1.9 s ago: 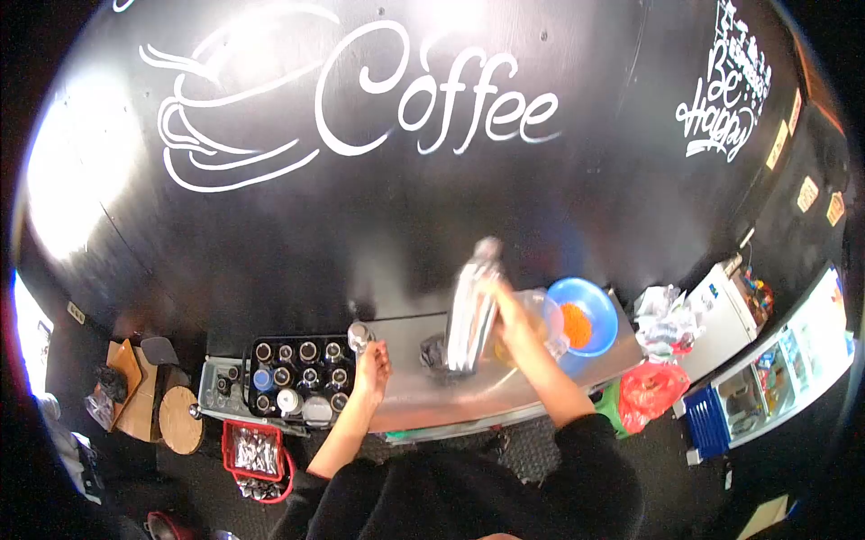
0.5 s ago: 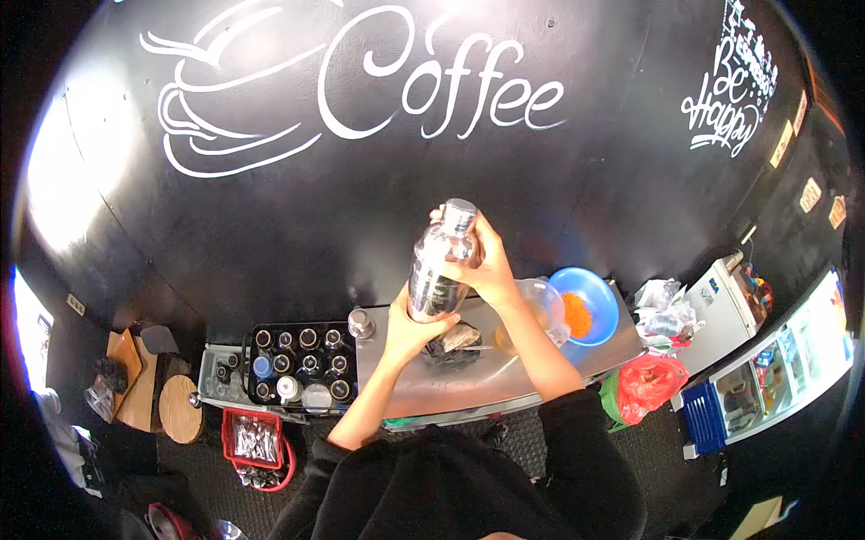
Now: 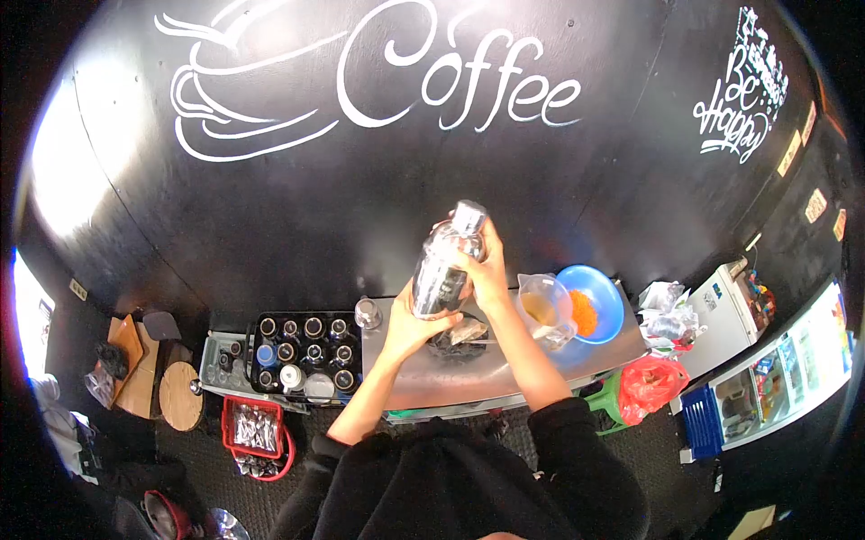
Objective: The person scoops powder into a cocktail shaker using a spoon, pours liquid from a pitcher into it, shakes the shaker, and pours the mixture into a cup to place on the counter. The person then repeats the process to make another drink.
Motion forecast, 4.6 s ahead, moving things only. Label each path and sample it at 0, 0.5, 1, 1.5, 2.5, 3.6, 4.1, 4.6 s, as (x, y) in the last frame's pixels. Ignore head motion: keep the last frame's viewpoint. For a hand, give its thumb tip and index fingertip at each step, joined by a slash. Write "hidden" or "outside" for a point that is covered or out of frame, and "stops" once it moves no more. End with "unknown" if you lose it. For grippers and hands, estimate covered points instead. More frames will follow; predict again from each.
steel cocktail shaker body: (438, 286) (475, 276) (465, 313) (471, 311) (409, 332) (409, 356) stops
steel cocktail shaker lid: (464, 231) (509, 230) (483, 243) (485, 239) (408, 309) (409, 345) (408, 350) (416, 347)
left hand: (459, 316)/(442, 285) (425, 324)/(382, 283) (381, 308)/(353, 279) (390, 301)/(366, 272) (426, 339)/(402, 312) (423, 361)/(404, 340) (422, 368)/(406, 345) (421, 378)/(420, 347)
right hand: (447, 257)/(457, 213) (509, 244)/(492, 235) (484, 264)/(473, 262) (485, 266)/(477, 257) (410, 350)/(421, 296) (401, 361)/(407, 329) (404, 367)/(402, 335) (418, 370)/(404, 336)

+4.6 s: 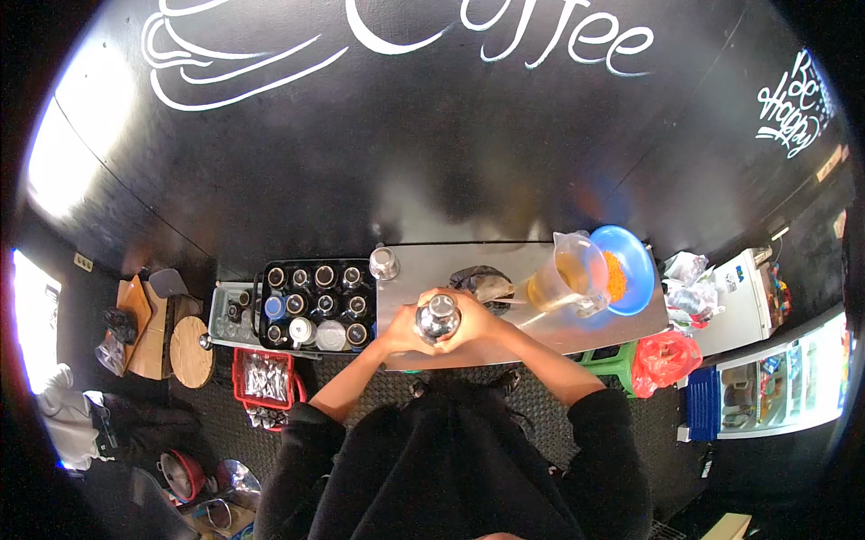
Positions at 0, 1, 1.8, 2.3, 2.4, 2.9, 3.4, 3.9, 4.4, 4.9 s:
steel cocktail shaker body: (437, 328) (444, 350) (447, 338) (412, 323) (412, 323) (415, 323) stops
steel cocktail shaker lid: (438, 315) (448, 299) (457, 280) (450, 313) (450, 315) (442, 316) stops
left hand: (442, 348)/(442, 311) (443, 366)/(437, 290) (463, 367)/(450, 315) (432, 331)/(399, 306) (432, 331)/(399, 306) (438, 334)/(401, 309) (441, 337)/(406, 311) (405, 355)/(383, 315) (322, 352)/(312, 332) (327, 376)/(319, 347)
right hand: (440, 344)/(425, 304) (463, 354)/(425, 312) (476, 256)/(443, 272) (447, 297)/(442, 308) (439, 304)/(445, 312) (439, 323)/(455, 303) (445, 326)/(445, 302) (415, 339)/(409, 301) (384, 326)/(385, 295) (355, 351)/(348, 324)

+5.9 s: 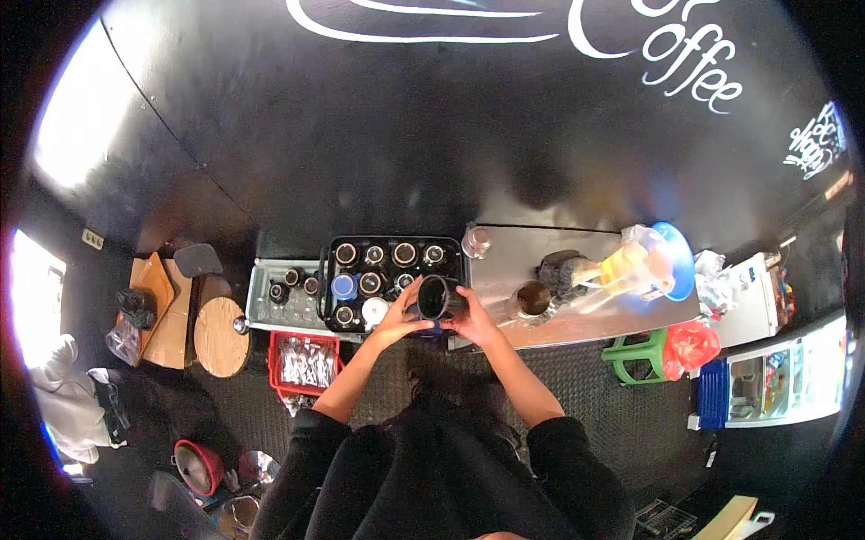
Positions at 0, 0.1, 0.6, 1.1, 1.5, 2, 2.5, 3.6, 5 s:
steel cocktail shaker body: (532, 300) (532, 300) (532, 300) (530, 296) (575, 295) (563, 324) (547, 324) stops
dark cup: (437, 298) (446, 295) (500, 293) (487, 309) (508, 320) (520, 319) stops
left hand: (434, 321)/(420, 282) (450, 326)/(439, 269) (511, 323)/(496, 269) (504, 326)/(477, 294) (521, 336)/(497, 306) (529, 339)/(507, 306) (514, 342)/(505, 314) (500, 335)/(503, 315) (500, 336)/(501, 317)
right hand: (456, 288)/(440, 289) (472, 282)/(447, 284) (530, 283)/(511, 288) (516, 316)/(542, 280) (555, 314)/(580, 279) (556, 343)/(569, 303) (544, 343)/(555, 303) (548, 345)/(549, 304) (550, 345)/(545, 304)

